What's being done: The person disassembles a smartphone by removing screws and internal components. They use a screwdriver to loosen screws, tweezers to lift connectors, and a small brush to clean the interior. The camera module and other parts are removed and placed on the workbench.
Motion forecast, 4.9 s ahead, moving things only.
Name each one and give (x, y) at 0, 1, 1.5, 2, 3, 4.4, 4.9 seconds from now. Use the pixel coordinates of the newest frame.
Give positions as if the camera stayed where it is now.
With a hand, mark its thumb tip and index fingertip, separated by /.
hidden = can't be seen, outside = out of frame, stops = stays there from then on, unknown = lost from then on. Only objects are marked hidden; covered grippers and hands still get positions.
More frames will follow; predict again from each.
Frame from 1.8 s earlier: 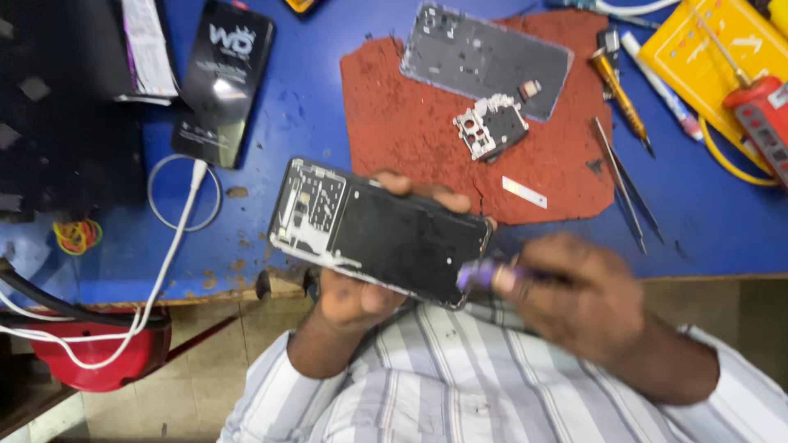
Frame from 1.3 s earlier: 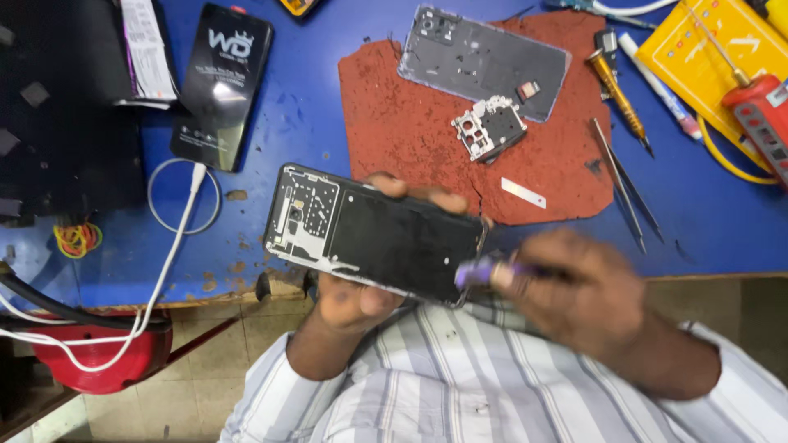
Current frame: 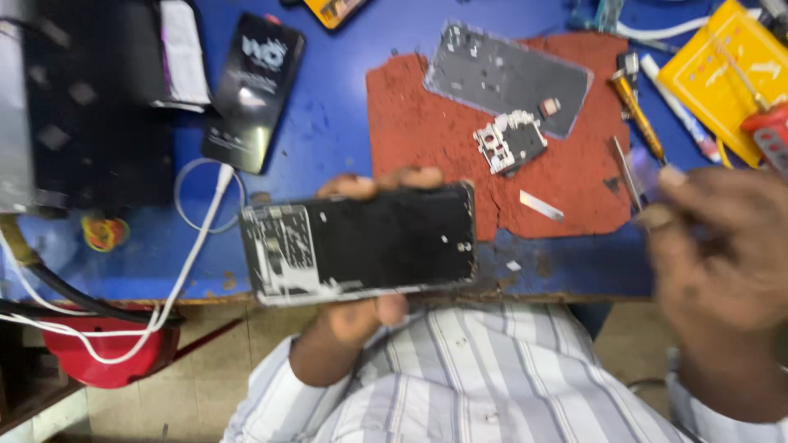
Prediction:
black smartphone chassis: (359, 244) (473, 337) hidden hidden (476, 286) (243, 209) (301, 263)
purple toothbrush: (683, 209) (691, 181) stops
left hand: (398, 312)/(368, 189) (472, 339)/(494, 216) (484, 374)/(549, 292) (468, 336)/(498, 257) (472, 234)/(488, 194) (204, 168)/(195, 138) (282, 224)/(281, 191)
right hand: (654, 215)/(670, 201) (529, 287)/(510, 251) unknown

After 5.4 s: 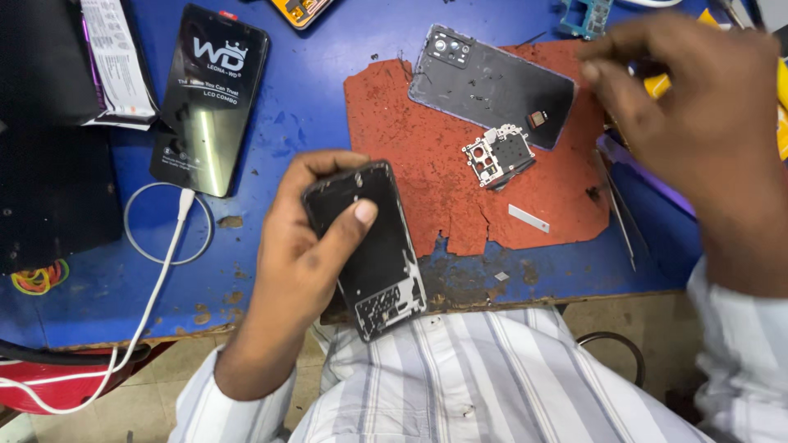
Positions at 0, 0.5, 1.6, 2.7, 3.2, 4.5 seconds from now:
black smartphone chassis: (367, 250) (391, 218) (385, 188) stops
left hand: (367, 209)/(358, 171) (403, 176)/(379, 117) (485, 238)/(478, 231) (479, 243)/(471, 238) stops
right hand: (583, 72)/(583, 60) (531, 44)/(537, 32) (522, 218)/(508, 193) (515, 227)/(516, 208) (521, 222)/(523, 209) (519, 231)/(523, 215)

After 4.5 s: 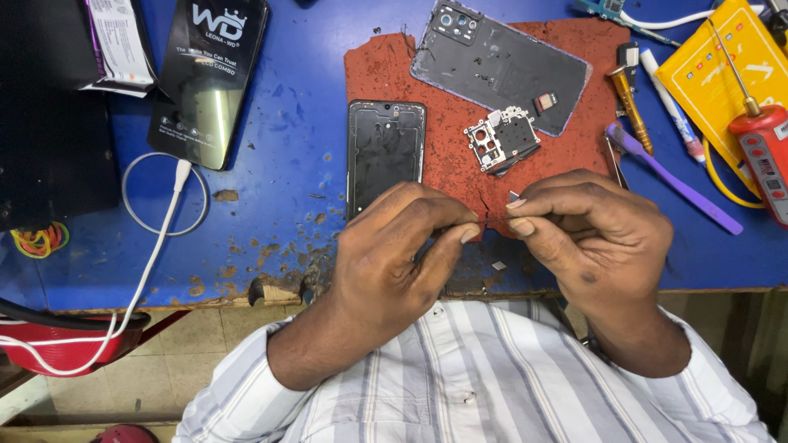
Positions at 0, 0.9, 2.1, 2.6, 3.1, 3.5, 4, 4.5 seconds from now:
purple toothbrush: (674, 180) (674, 180) (674, 180) (676, 175) (671, 178) (562, 237) (568, 237) (568, 235)
thin dark mesh strip: (495, 220) (496, 226) (477, 213) (475, 213) (473, 213) hidden hidden hidden
left hand: (473, 231)/(465, 220) (466, 229)/(461, 225) (458, 274)/(456, 233) stops
right hand: (520, 220)/(525, 204) (519, 226)/(527, 207) (504, 205)/(492, 188) (667, 187)/(666, 178) (657, 181)/(663, 165) (529, 234)/(525, 218) (535, 242)/(528, 211) (534, 240)/(527, 207)

